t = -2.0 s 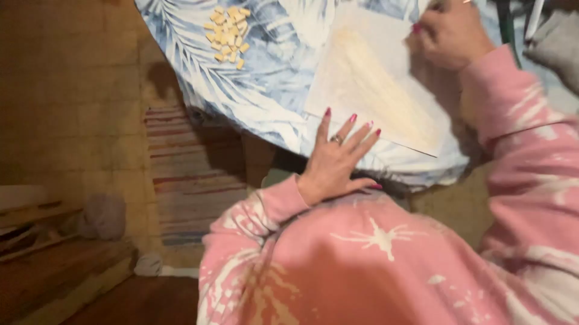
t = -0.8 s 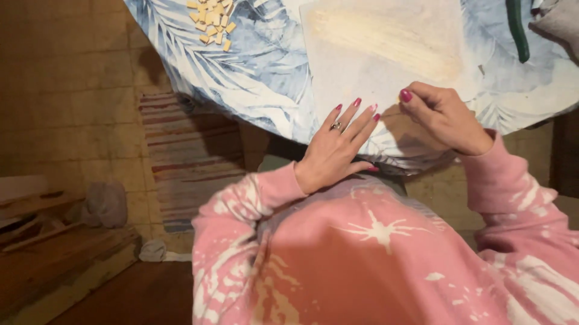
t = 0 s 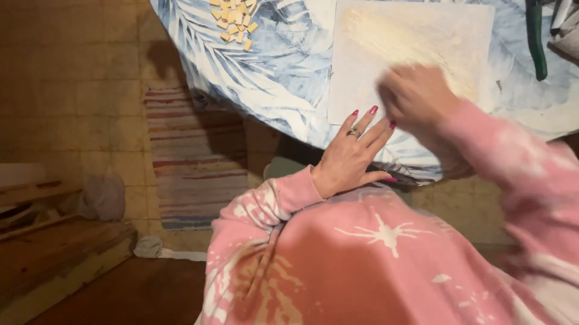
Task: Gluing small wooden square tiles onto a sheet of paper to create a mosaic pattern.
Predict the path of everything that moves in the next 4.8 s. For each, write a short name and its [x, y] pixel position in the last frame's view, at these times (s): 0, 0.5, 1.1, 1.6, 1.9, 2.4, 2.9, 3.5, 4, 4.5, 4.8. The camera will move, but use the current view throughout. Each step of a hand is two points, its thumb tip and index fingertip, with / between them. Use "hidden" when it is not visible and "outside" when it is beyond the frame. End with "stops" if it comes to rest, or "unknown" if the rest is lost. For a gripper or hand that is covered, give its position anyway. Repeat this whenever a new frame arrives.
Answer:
left hand: [385, 179]/[390, 126] [385, 180]/[390, 127] [385, 180]/[390, 125] [386, 181]/[393, 125] [389, 176]/[393, 125] [393, 125]/[401, 96] [406, 109]/[406, 95] [398, 112]/[408, 98] [396, 161]/[398, 118] [394, 170]/[393, 117] [393, 173]/[394, 119]
right hand: [385, 94]/[387, 96] [423, 125]/[423, 125] [420, 116]/[420, 117] [373, 67]/[375, 71] [434, 134]/[437, 129] [412, 108]/[407, 118] [411, 109]/[403, 103] [414, 108]/[406, 115] [406, 109]/[409, 106] [428, 120]/[432, 122] [374, 73]/[378, 77]

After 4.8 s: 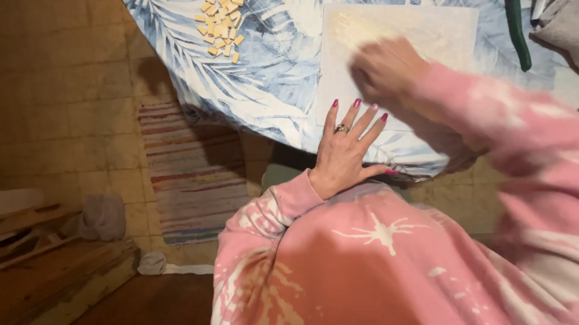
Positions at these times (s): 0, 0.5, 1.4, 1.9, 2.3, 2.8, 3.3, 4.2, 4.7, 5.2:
small wooden tile: hidden hidden [386, 114] [387, 119] [387, 122] hidden hidden hidden hidden [418, 117]
left hand: [386, 172]/[383, 119] [390, 172]/[382, 121] [389, 127]/[388, 101] [384, 127]/[384, 107] [384, 130]/[387, 109] [393, 160]/[390, 116] [393, 171]/[389, 119] [390, 177]/[388, 119] [390, 177]/[387, 118] [397, 133]/[402, 95]
right hand: [360, 76]/[364, 79] [443, 142]/[439, 137] [393, 115]/[377, 118] [402, 116]/[385, 121] [392, 121]/[389, 121] [428, 125]/[438, 123] [344, 62]/[354, 63] [420, 126]/[424, 126] [364, 72]/[375, 75] [421, 121]/[422, 123]

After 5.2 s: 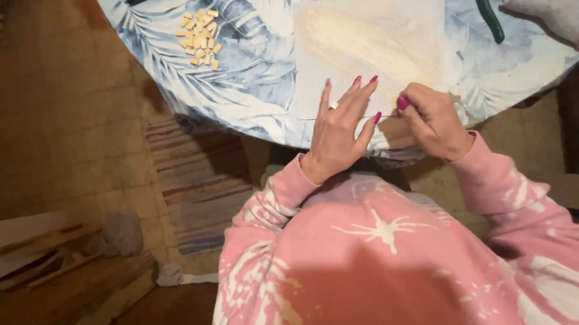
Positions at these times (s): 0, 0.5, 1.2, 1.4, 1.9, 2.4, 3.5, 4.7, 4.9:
small wooden tile: [397, 101] [388, 100] [381, 110] [382, 106] [381, 109] hidden hidden [379, 103] [380, 105]
left hand: [376, 119]/[374, 81] [370, 116]/[385, 87] [374, 119]/[380, 95] [375, 119]/[379, 96] [375, 121]/[378, 100] [383, 152]/[373, 103] [380, 164]/[372, 106] [373, 119]/[380, 90] [373, 120]/[380, 90]
right hand: [401, 105]/[402, 107] [392, 97]/[394, 99] [386, 97]/[388, 103] [388, 96]/[386, 102] [384, 108]/[386, 114] [414, 106]/[427, 105] [314, 47]/[324, 47] [386, 100]/[382, 109] [387, 101]/[383, 110]

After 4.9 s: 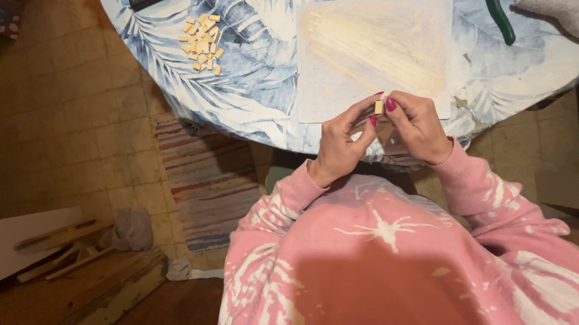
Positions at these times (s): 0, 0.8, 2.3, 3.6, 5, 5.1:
small wooden tile: [379, 107] [344, 127] outside outside outside outside
left hand: [372, 123]/[379, 93] [340, 143]/[344, 116] [322, 118]/[317, 88] [315, 104]/[314, 79] [297, 100]/[290, 77] [293, 99]/[286, 75]
right hand: [386, 104]/[382, 112] [354, 136]/[353, 139] outside outside [231, 21]/[216, 11] [233, 20]/[224, 6]

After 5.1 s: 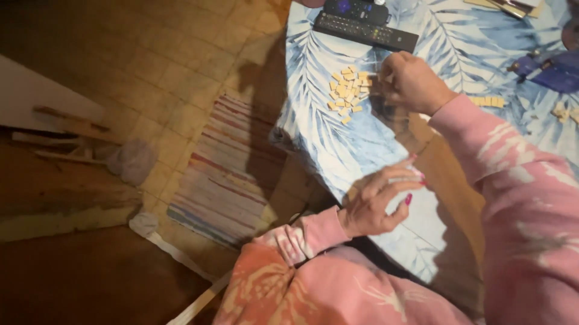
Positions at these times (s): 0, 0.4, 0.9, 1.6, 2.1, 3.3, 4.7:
small wooden tile: [374, 78] [431, 169] [433, 211] [432, 222] [436, 228] [434, 238] hidden
left hand: [404, 200]/[421, 185] [418, 192]/[418, 157] [421, 218]/[436, 197] [423, 224]/[439, 211] [425, 231]/[440, 216] [427, 234]/[434, 224] [407, 288]/[431, 245]
right hand: [385, 89]/[388, 75] [428, 173]/[431, 167] [440, 205]/[458, 193] [437, 217]/[420, 210] [446, 222]/[427, 220] [446, 238]/[429, 235] [441, 230]/[443, 230]

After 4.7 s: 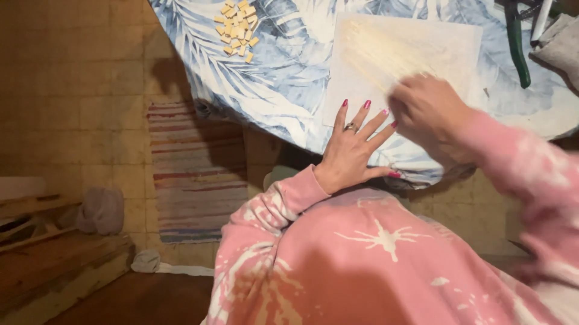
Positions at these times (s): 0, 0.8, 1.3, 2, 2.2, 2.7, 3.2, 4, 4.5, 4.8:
right hand: [395, 107]/[396, 107] [361, 76]/[362, 76] [419, 125]/[425, 128] [425, 125]/[426, 124] [357, 67]/[363, 66] [416, 120]/[420, 122] [426, 129]/[436, 129] [421, 119]/[420, 119] [351, 60]/[362, 61] [409, 119]/[416, 116]

